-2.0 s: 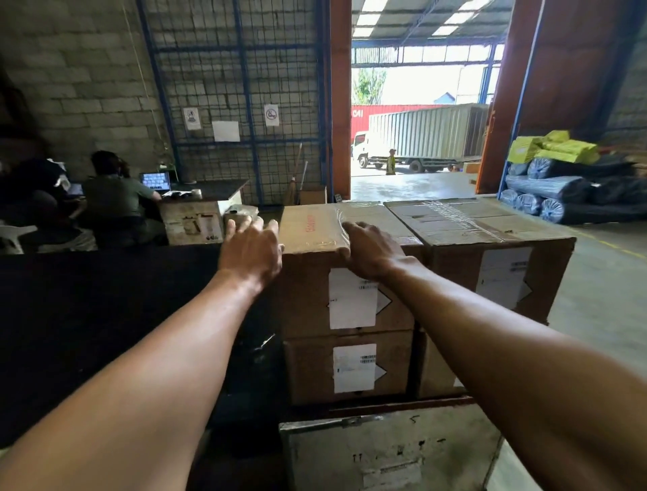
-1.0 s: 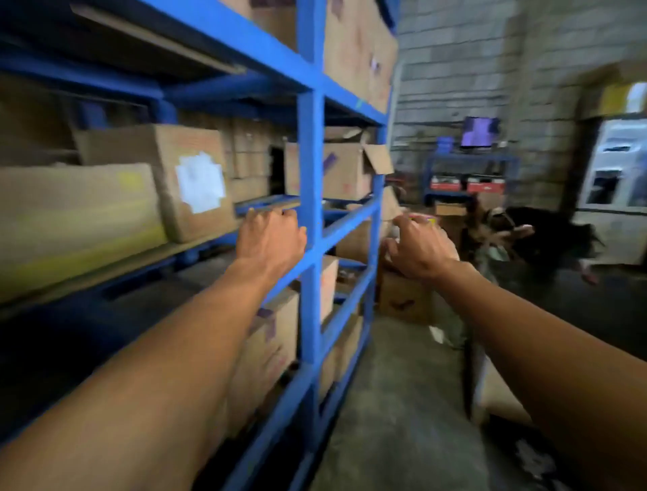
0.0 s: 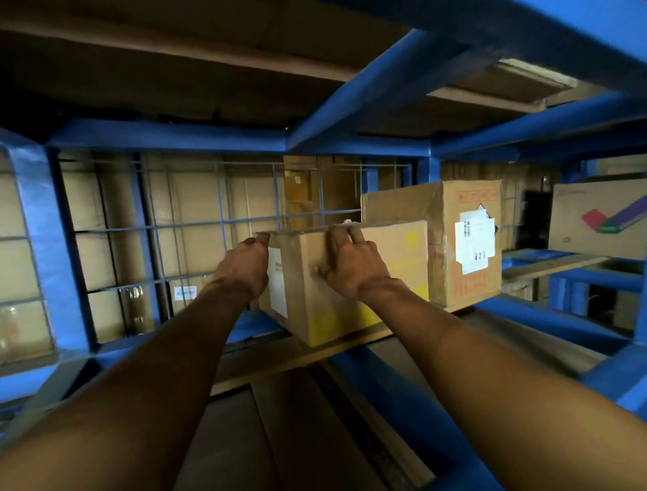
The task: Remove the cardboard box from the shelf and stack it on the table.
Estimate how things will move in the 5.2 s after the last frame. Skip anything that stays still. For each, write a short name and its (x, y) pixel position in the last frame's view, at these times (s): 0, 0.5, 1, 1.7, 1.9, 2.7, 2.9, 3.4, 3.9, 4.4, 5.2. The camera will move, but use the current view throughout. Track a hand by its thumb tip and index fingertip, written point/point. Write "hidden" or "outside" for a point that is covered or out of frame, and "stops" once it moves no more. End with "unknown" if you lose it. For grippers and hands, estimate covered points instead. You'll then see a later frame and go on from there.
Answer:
cardboard box with yellow markings: (344, 281) (346, 282) (337, 287) (318, 299) (314, 297) (347, 286) (364, 284) outside hidden hidden hidden
left hand: (261, 272)/(267, 234) (265, 264)/(288, 230) (305, 254)/(330, 229) (341, 274)/(292, 251) (338, 295)/(293, 242) (346, 316)/(304, 239) (347, 324)/(304, 233) outside/(597, 238) unknown
right hand: (318, 265)/(331, 230) (290, 271)/(320, 227) (364, 280)/(362, 240) (373, 285)/(393, 238) (370, 288)/(384, 229) (394, 291)/(426, 226) (416, 298)/(463, 220) unknown

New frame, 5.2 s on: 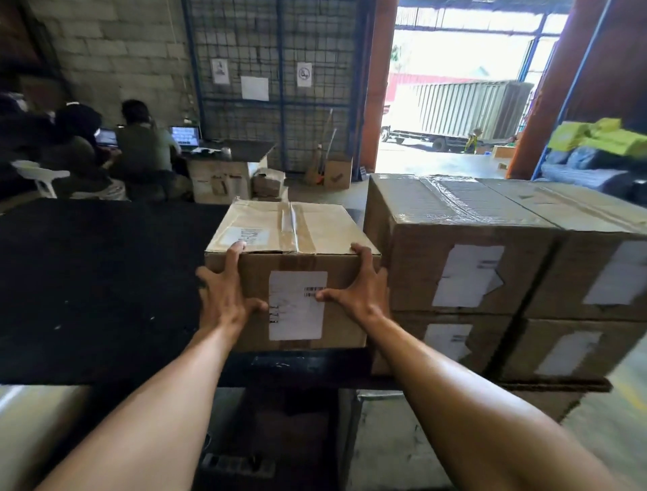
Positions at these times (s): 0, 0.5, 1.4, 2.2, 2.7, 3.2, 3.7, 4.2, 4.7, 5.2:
cardboard box with yellow markings: (293, 275) (295, 294) (293, 303) (283, 317) stops
left hand: (270, 299)/(241, 242) (267, 318)/(251, 285) (246, 306)/(238, 284) outside unknown
right hand: (313, 292)/(349, 246) (314, 321)/(342, 283) (322, 309)/(331, 286) outside/(25, 160) unknown

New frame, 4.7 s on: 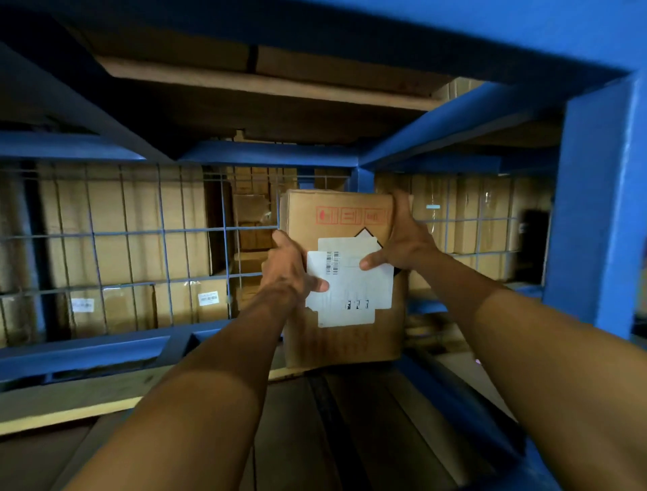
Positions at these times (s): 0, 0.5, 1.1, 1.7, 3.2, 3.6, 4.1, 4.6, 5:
cardboard box with red print and overlapping labels: (344, 278) (233, 360) hidden hidden hidden hidden hidden hidden hidden
left hand: (326, 286)/(294, 248) (219, 363)/(171, 262) unknown
right hand: (360, 269)/(388, 197) (269, 338)/(362, 164) unknown

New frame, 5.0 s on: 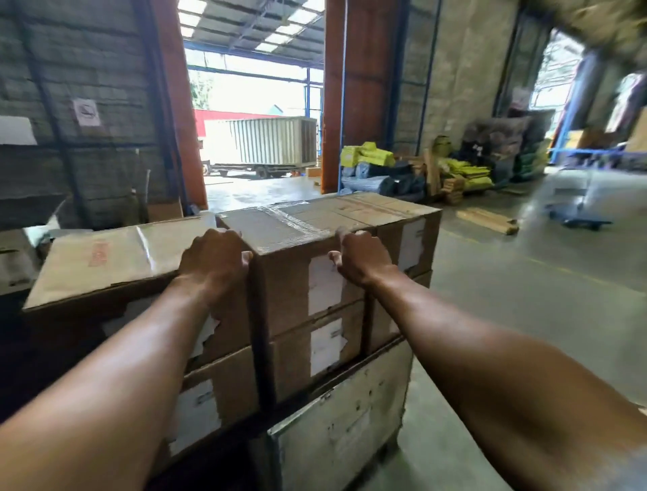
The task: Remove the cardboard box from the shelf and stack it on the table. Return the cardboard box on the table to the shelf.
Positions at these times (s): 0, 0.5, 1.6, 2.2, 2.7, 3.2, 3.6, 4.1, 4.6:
cardboard box with white label over black diamond: (394, 233) (394, 233) (407, 236) (418, 212) (417, 133) (402, 166) outside hidden hidden
left hand: (247, 253)/(239, 240) (417, 232)/(406, 217) (403, 250)/(390, 218) (411, 225)/(401, 193) (408, 138)/(411, 94) (395, 241)/(486, 15) unknown
right hand: (330, 253)/(336, 240) (447, 231)/(457, 216) (424, 244)/(427, 211) (434, 223)/(440, 191) (427, 150)/(443, 112) (376, 189)/(361, 102) (598, 430)/(449, 152) unknown

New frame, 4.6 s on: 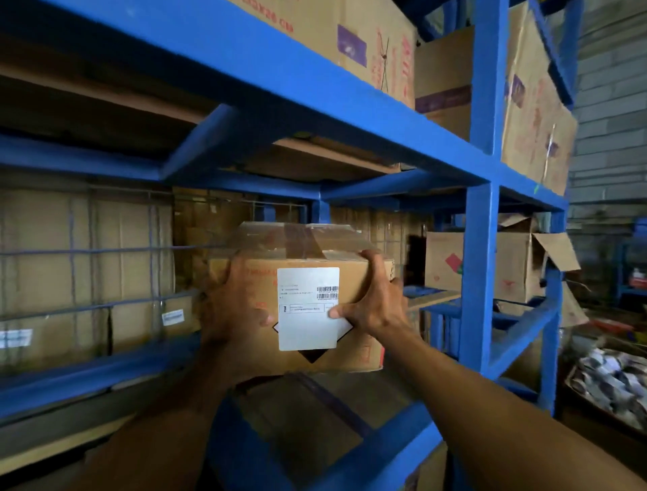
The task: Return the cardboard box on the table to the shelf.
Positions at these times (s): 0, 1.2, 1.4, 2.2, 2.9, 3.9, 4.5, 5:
cardboard box with white label over black diamond: (303, 302) (348, 300) (342, 298) (332, 296) (344, 291) (343, 309) hidden hidden
left hand: (278, 318)/(246, 262) (344, 280)/(313, 261) (336, 282)/(309, 260) (322, 276)/(308, 252) (340, 279)/(319, 256) (468, 298)/(449, 305) unknown
right hand: (326, 312)/(359, 255) (358, 290)/(371, 257) (350, 287)/(366, 257) (342, 276)/(355, 256) (350, 276)/(357, 257) (556, 313)/(561, 317) unknown

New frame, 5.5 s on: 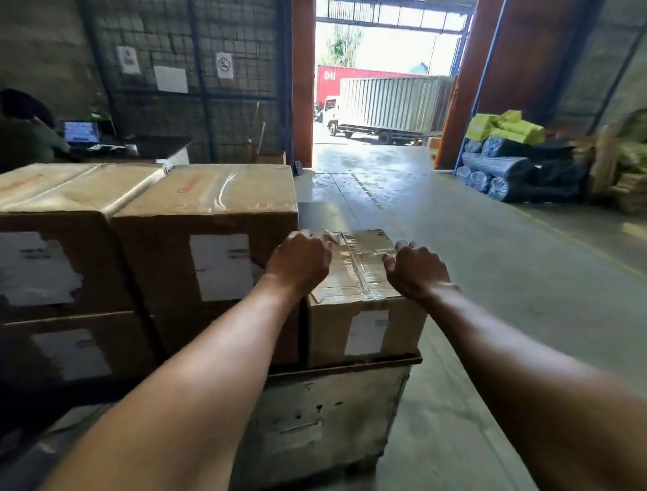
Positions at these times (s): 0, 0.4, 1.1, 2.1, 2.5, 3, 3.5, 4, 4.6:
worn cardboard box with loose tape: (362, 299) (362, 299) (358, 293) (394, 130) (237, 53) outside hidden hidden hidden
left hand: (327, 240)/(316, 245) (351, 313)/(321, 278) (348, 329)/(330, 292) (367, 96)/(340, 105) (152, 7)/outside unknown
right hand: (385, 255)/(398, 252) (398, 308)/(406, 279) (388, 327)/(402, 288) (435, 151)/(469, 99) (298, 60)/outside outside unknown

